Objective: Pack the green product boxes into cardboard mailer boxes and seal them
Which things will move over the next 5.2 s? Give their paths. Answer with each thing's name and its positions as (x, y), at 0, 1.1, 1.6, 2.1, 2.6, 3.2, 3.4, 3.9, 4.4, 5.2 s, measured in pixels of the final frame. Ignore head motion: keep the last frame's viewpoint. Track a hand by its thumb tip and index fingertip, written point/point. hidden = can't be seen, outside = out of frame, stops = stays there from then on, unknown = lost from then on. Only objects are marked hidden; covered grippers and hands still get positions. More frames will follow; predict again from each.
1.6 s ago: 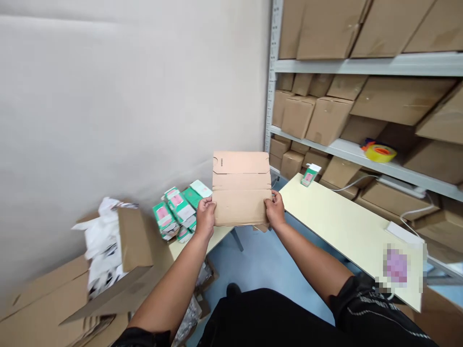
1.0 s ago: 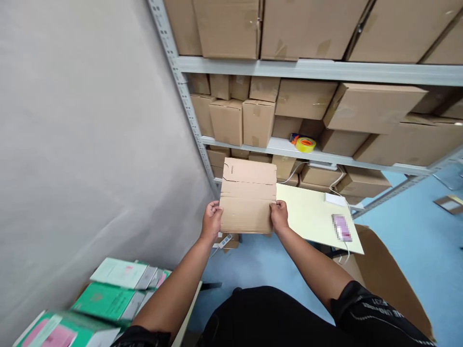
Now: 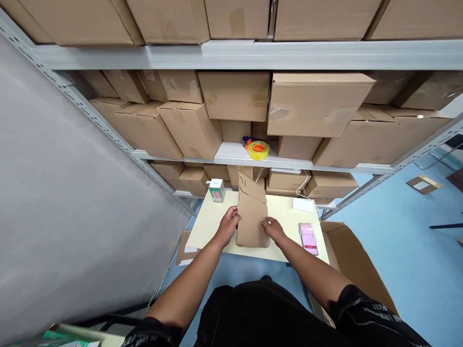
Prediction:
left hand: (242, 215)/(243, 210) (260, 223)/(257, 216) (249, 222)/(249, 204) (243, 233)/(245, 206) (237, 212)/(244, 199) (232, 205)/(227, 210) (234, 211)/(232, 213) (233, 205)/(230, 209) (226, 203)/(232, 199) (232, 209)/(235, 204)
right hand: (263, 222)/(264, 220) (257, 214)/(259, 213) (266, 217)/(265, 212) (268, 212)/(266, 207) (269, 220)/(271, 220) (266, 223)/(267, 212) (268, 221)/(270, 210) (267, 220)/(269, 204) (264, 219)/(266, 205) (261, 221)/(258, 207)

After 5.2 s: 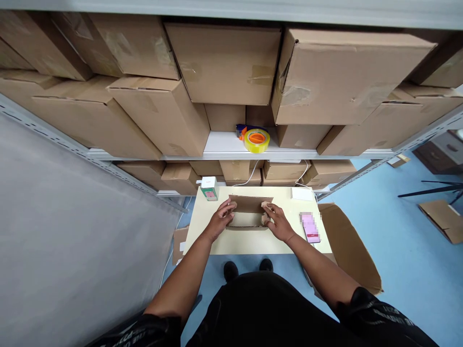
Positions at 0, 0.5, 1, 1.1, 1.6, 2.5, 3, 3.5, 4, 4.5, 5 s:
left hand: (233, 213)/(235, 207) (234, 221)/(237, 218) (237, 216)/(236, 215) (237, 214)/(234, 207) (237, 213)/(234, 204) (234, 210)/(230, 201) (234, 211)/(230, 202) (236, 211)/(230, 202) (236, 211)/(230, 203) (235, 207)/(229, 200) (227, 199)/(223, 193)
right hand: (266, 220)/(262, 207) (268, 213)/(262, 214) (265, 217)/(265, 216) (265, 215)/(267, 211) (265, 216)/(270, 201) (267, 211)/(268, 203) (268, 197)/(269, 190) (249, 147)/(251, 140) (250, 150)/(252, 140) (251, 151)/(253, 141) (252, 156)/(252, 143)

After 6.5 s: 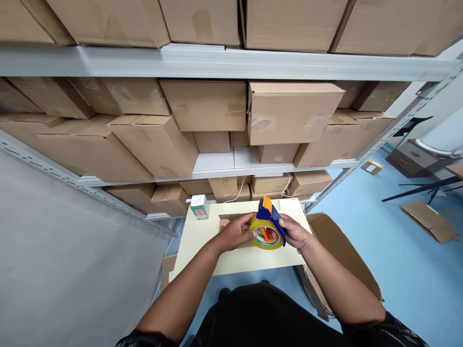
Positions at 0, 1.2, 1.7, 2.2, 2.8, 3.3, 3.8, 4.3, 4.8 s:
left hand: (259, 233)/(262, 216) (243, 209)/(245, 217) (220, 204)/(220, 211) (222, 208)/(223, 214) (221, 204)/(219, 209) (224, 201)/(223, 204) (222, 198)/(221, 202) (224, 201)/(222, 195) (234, 242)/(235, 215)
right hand: (277, 221)/(266, 224) (263, 225)/(266, 227) (266, 226)/(271, 231) (259, 229)/(264, 235) (260, 227)/(268, 231) (264, 221)/(270, 226) (265, 219)/(271, 223) (265, 218)/(269, 222) (265, 214)/(266, 218)

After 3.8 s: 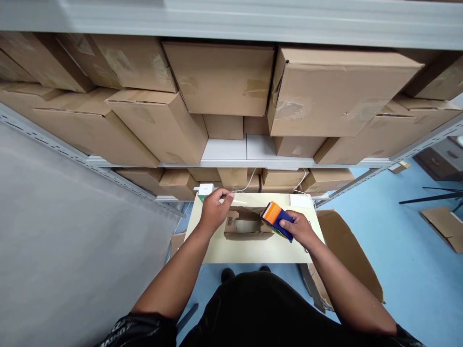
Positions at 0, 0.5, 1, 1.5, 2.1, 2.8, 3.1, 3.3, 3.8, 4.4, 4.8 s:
brown cardboard mailer box: (247, 224) (247, 224) (247, 225) (246, 229) (240, 231) (238, 229) stops
blue and orange tape dispenser with yellow tape: (277, 221) (276, 220) (276, 218) (268, 218) (253, 223) stops
left hand: (232, 194)/(231, 198) (234, 197)/(232, 188) (241, 238)/(244, 209) (239, 229)/(246, 222) (236, 228)/(241, 225) (239, 224)/(240, 230) (233, 223)/(233, 227) (235, 219)/(239, 217) (242, 221)/(249, 218) (244, 217)/(243, 218) (240, 213)/(237, 214)
right hand: (278, 221)/(284, 225) (278, 220)/(281, 224) (280, 218)/(279, 220) (275, 217)/(273, 220) (262, 217)/(257, 220) stops

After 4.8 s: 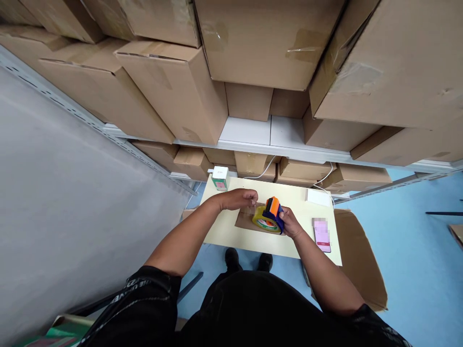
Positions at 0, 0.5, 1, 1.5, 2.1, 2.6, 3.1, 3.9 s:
brown cardboard mailer box: (249, 219) (249, 219) (249, 219) (249, 219) (253, 221) (256, 221) (258, 222) (260, 218)
blue and orange tape dispenser with yellow tape: (268, 217) (266, 215) (265, 215) (265, 216) (262, 216) (262, 215) (260, 216) (288, 219)
left hand: (257, 205)/(252, 205) (237, 205)/(240, 199) (236, 205)/(237, 203) (235, 204)/(235, 202) (243, 209)/(244, 205) (243, 231)/(252, 197) stops
right hand: (278, 214)/(270, 216) (269, 212)/(269, 217) (262, 214)/(268, 219) (262, 218)/(266, 218) (257, 215)/(266, 218) (257, 215)/(265, 218) (255, 217)/(263, 218) (283, 221)/(291, 220)

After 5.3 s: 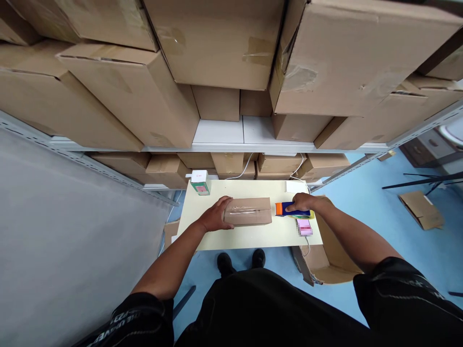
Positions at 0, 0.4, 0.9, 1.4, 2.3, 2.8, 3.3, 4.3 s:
blue and orange tape dispenser with yellow tape: (294, 210) (286, 209) (282, 210) (287, 219) (280, 211) stops
left hand: (231, 229)/(233, 199) (231, 228)/(233, 199) (231, 227)/(232, 199) (231, 228)/(232, 198) (233, 228)/(232, 198) (233, 227)/(233, 198) (237, 225)/(229, 197) (223, 209)/(225, 208)
right hand: (284, 213)/(295, 210) (274, 210)/(283, 206) (272, 210)/(276, 204) (274, 214)/(280, 212) (272, 217)/(275, 216) (271, 203)/(271, 212) (268, 211)/(265, 212) (268, 207)/(266, 209)

